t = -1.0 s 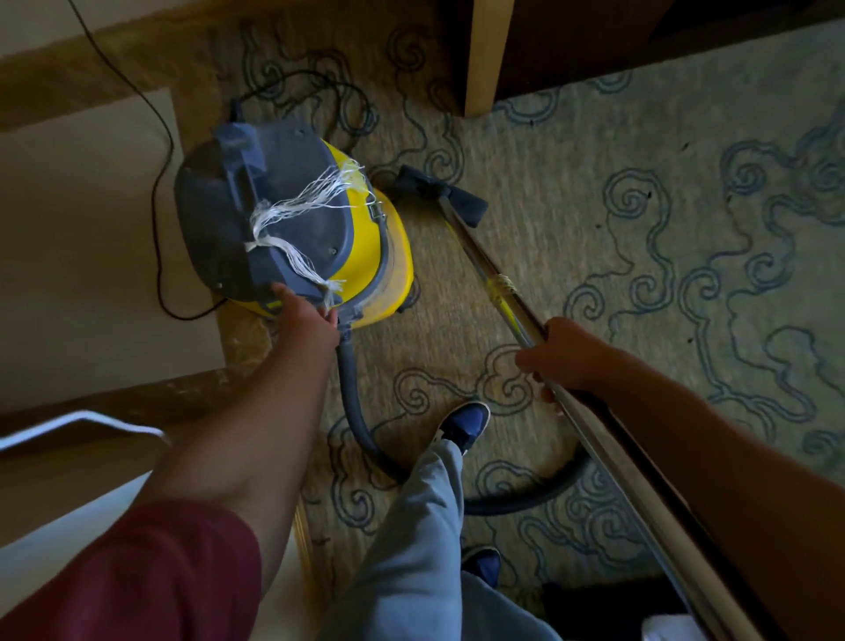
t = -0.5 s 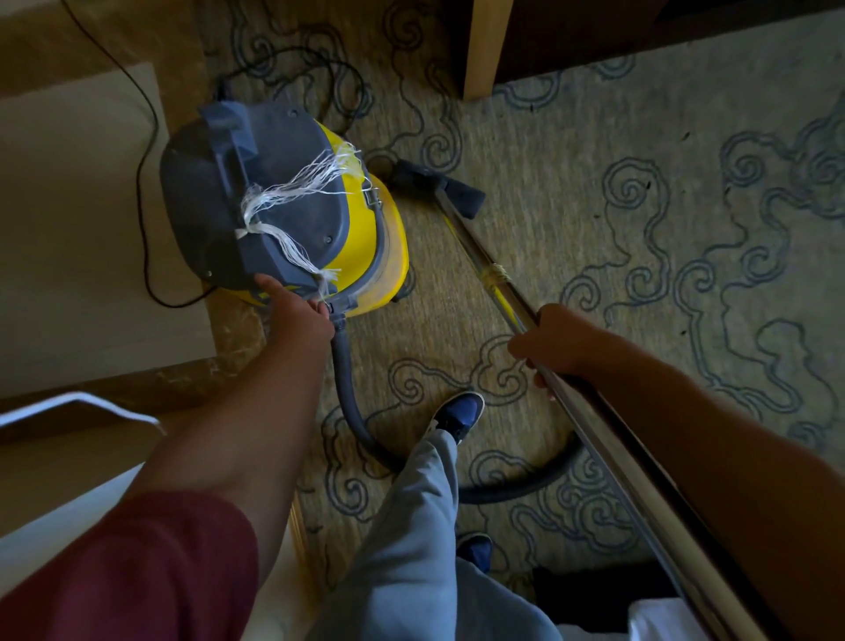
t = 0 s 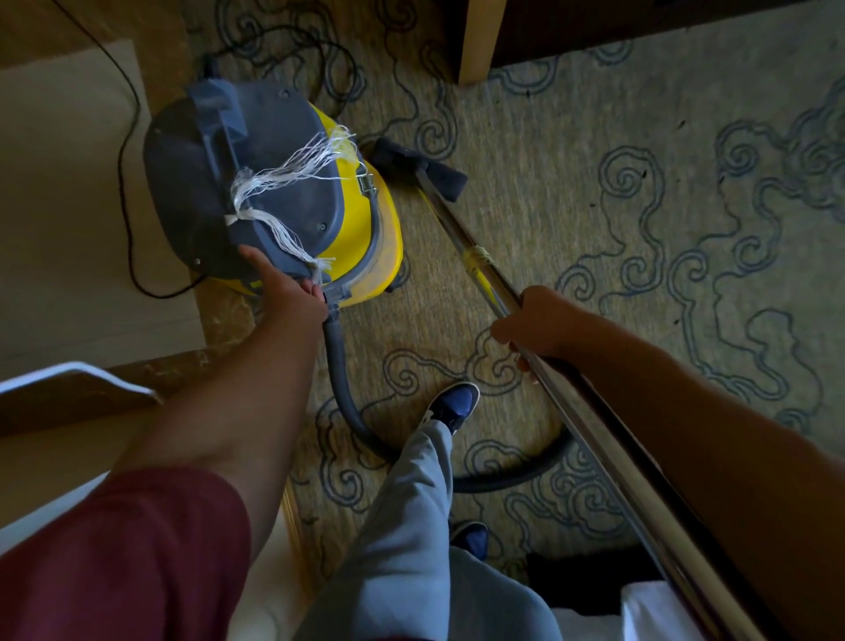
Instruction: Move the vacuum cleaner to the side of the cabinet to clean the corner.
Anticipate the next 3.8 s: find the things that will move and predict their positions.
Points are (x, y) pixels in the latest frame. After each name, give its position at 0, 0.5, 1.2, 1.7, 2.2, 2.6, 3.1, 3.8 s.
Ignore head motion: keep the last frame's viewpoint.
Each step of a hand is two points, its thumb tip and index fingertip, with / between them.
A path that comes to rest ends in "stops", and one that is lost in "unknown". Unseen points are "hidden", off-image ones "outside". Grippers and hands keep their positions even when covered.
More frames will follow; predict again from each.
metal vacuum wand with floor nozzle: (515, 315) (561, 334) (672, 533) (741, 623) (771, 355) (595, 80) (435, 93) (400, 99)
left hand: (252, 241)/(290, 265) (251, 266)/(252, 279) (199, 366)/(156, 355) (42, 352)/(69, 343) outside/(14, 213) (124, 113)/(111, 129) (209, 153)/(196, 184) (225, 123)/(256, 177)
right hand: (494, 333)/(512, 327) (541, 364)/(564, 356) (657, 592)/(679, 554) outside/(717, 623) (681, 438)/(716, 386) (553, 153)/(579, 108) (411, 138)/(437, 115) (396, 137)/(412, 111)

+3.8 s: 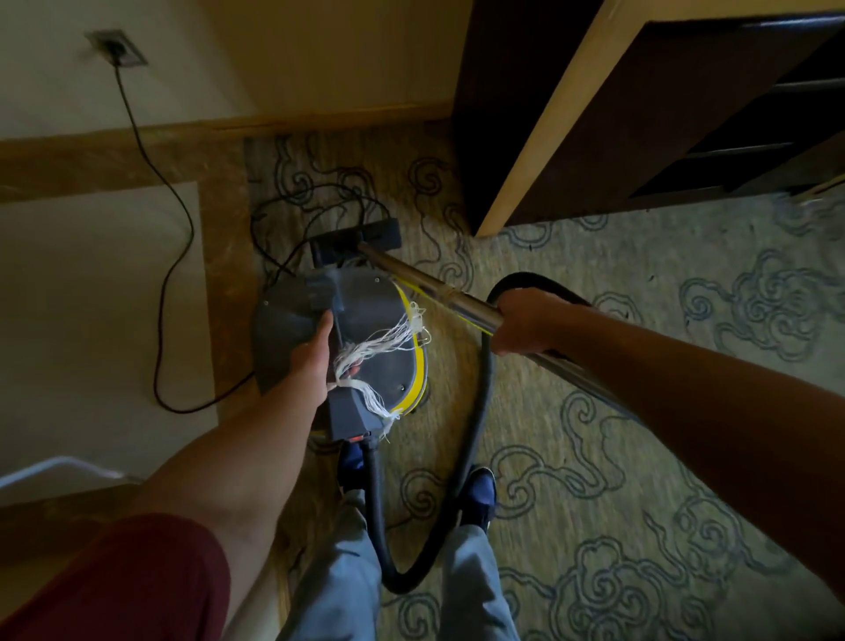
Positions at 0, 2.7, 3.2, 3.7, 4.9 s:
yellow and grey vacuum canister: (342, 350) (264, 65) (266, 74) (274, 71) (274, 71)
metal vacuum wand with floor nozzle: (499, 322) hidden hidden outside hidden
left hand: (337, 310)/(349, 345) outside/(256, 48) (231, 16)/(239, 69) (234, 7)/(215, 31) outside

